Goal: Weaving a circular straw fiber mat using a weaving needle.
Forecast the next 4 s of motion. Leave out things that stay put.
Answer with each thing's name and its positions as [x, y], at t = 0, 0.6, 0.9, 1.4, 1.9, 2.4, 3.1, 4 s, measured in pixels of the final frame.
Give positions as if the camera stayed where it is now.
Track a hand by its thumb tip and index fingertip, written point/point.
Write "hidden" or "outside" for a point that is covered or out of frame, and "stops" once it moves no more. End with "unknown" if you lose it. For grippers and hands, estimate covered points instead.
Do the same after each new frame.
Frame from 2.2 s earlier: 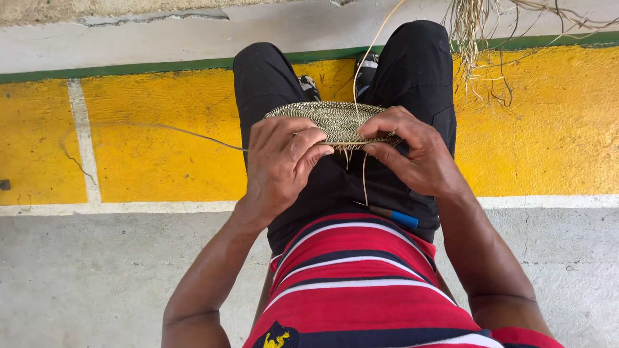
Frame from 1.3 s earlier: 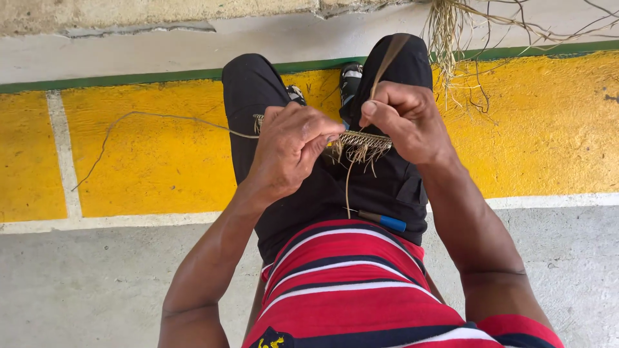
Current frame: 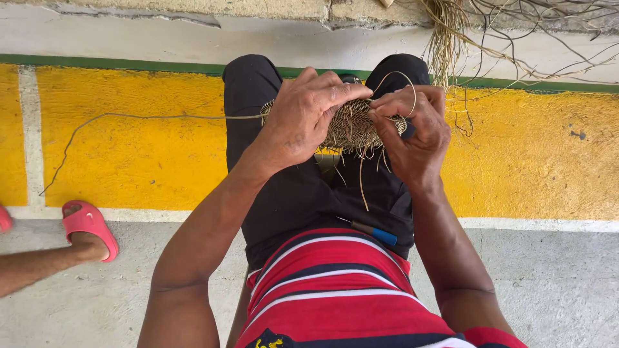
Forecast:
round woven straw mat: [335, 124] [336, 123] [339, 133] [340, 132] [338, 129] [334, 133] [334, 143] [347, 132]
pale straw stitching strand: [400, 73] [399, 80] [375, 131] [377, 160] [406, 78] [408, 99] [405, 114] [378, 95]
left hand: [337, 108]/[367, 89] [337, 109]/[368, 93] [337, 126]/[372, 114] [334, 134]/[373, 125] [348, 114]/[365, 93] [344, 125]/[352, 115] [345, 143]/[349, 132] [351, 128]/[355, 120]
right hand: [371, 114]/[380, 115] [363, 116]/[374, 109] [382, 116]/[373, 102] [384, 65]/[378, 63] [367, 135]/[381, 120] [365, 134]/[375, 133] [382, 146]/[380, 131] [382, 104]/[377, 98]

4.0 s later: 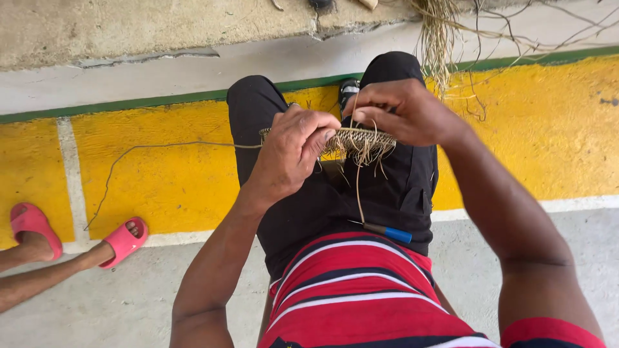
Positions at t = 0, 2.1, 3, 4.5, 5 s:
pale straw stitching strand: [357, 102] hidden [364, 88] [362, 128] [358, 140]
left hand: [332, 136]/[335, 129] [336, 113]/[338, 107] [329, 113]/[342, 100] [330, 144]/[345, 126] [329, 154]/[350, 130]

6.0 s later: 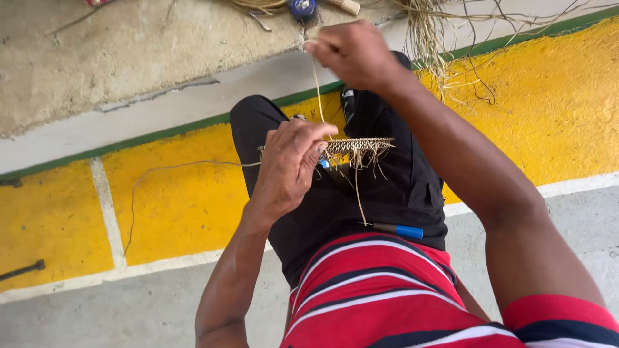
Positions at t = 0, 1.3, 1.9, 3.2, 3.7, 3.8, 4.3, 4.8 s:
round woven straw mat: [328, 150] [302, 166] [303, 163] [322, 158] [320, 164] stops
pale straw stitching strand: [317, 87] [313, 105] [319, 98] [316, 109] [307, 114] [302, 116] [306, 116] [296, 113]
left hand: [321, 143]/[330, 128] [280, 185]/[276, 167] [285, 158]/[286, 152] [315, 193]/[307, 176] [309, 187]/[302, 173] [307, 184]/[301, 172] [324, 188]/[318, 172] [322, 176]/[310, 165]
right hand: [316, 47]/[332, 60] [346, 167]/[335, 159] [340, 162]/[324, 153] [365, 173]/[362, 143] [364, 170]/[338, 167] [365, 168]/[335, 166] [357, 167]/[348, 148] [352, 169]/[339, 162]

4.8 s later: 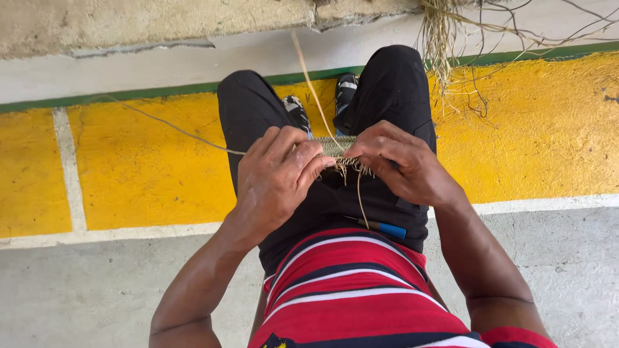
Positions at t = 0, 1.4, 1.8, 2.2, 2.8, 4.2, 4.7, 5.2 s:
round woven straw mat: [334, 151] [319, 143] [316, 141] [320, 123] [322, 119] [315, 129] [322, 129] [320, 123]
pale straw stitching strand: [312, 92] [331, 72] [367, 80] [378, 100] [387, 70] [358, 69] [349, 81] [370, 67]
left hand: [332, 163]/[321, 151] [324, 137]/[321, 130] [331, 135]/[333, 130] [338, 96]/[357, 85] [340, 87]/[358, 80] [335, 117]/[332, 114] [334, 112]/[346, 104] [331, 110]/[342, 101]
right hand: [361, 161]/[350, 152] [368, 127]/[363, 110] [358, 105]/[362, 121] [413, 119]/[401, 108] [373, 102]/[379, 100] [370, 65]/[372, 62] [337, 29]/[365, 48] [392, 23]/[380, 44]

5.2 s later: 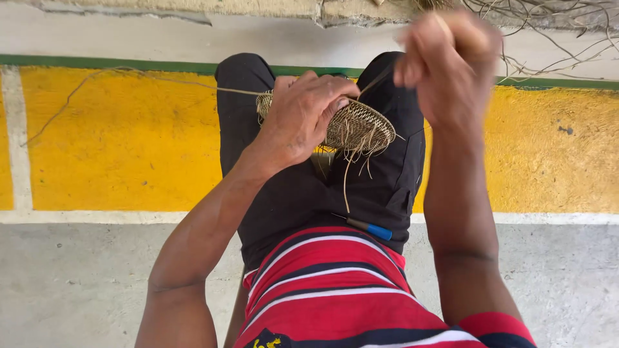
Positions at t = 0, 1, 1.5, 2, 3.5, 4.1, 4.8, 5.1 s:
pale straw stitching strand: [387, 72] [388, 97] [390, 98] [388, 101] [361, 116] [369, 78] [376, 103] [375, 104]
left hand: [340, 108]/[353, 101] [341, 112]/[361, 97] [345, 113]/[361, 98] [342, 119]/[360, 100] [343, 121]/[347, 113] [340, 114]/[346, 110] [338, 118]/[357, 102] [336, 120]/[358, 102]
right hand: [415, 34]/[401, 52] [360, 123]/[371, 119] [358, 126]/[369, 120] [361, 124]/[372, 120] [359, 97]/[361, 103] [385, 30]/[382, 56] [363, 125]/[372, 122] [361, 123]/[367, 120]

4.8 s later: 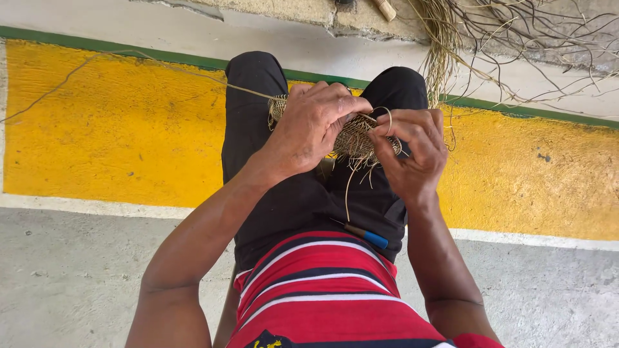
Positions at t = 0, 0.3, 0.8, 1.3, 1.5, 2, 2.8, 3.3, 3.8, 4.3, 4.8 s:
round woven straw mat: [336, 128] [336, 127] [335, 130] [336, 141] [334, 143] [336, 140] [333, 156] [334, 144] [336, 147] [339, 145] [339, 150]
pale straw stitching strand: [387, 110] [385, 111] [384, 113] [372, 134] [354, 145] [357, 122] [333, 144] [354, 121] [346, 128] [350, 135] [353, 140]
left hand: [347, 121]/[369, 107] [345, 123]/[370, 107] [346, 127]/[367, 108] [347, 139]/[360, 119] [345, 145]/[347, 131] [345, 139]/[349, 131] [316, 184]/[318, 167] [326, 175]/[329, 152] [316, 155]/[316, 143] [311, 155]/[317, 149] [325, 180]/[326, 169]
right hand: [371, 130]/[382, 128] [369, 128]/[377, 126] [365, 131]/[372, 124] [371, 129]/[365, 117] [358, 141]/[356, 133] [355, 103]/[371, 112] [395, 153]/[393, 154] [364, 167]/[367, 157] [362, 173]/[360, 165] [360, 177]/[354, 165] [374, 179]/[373, 158]

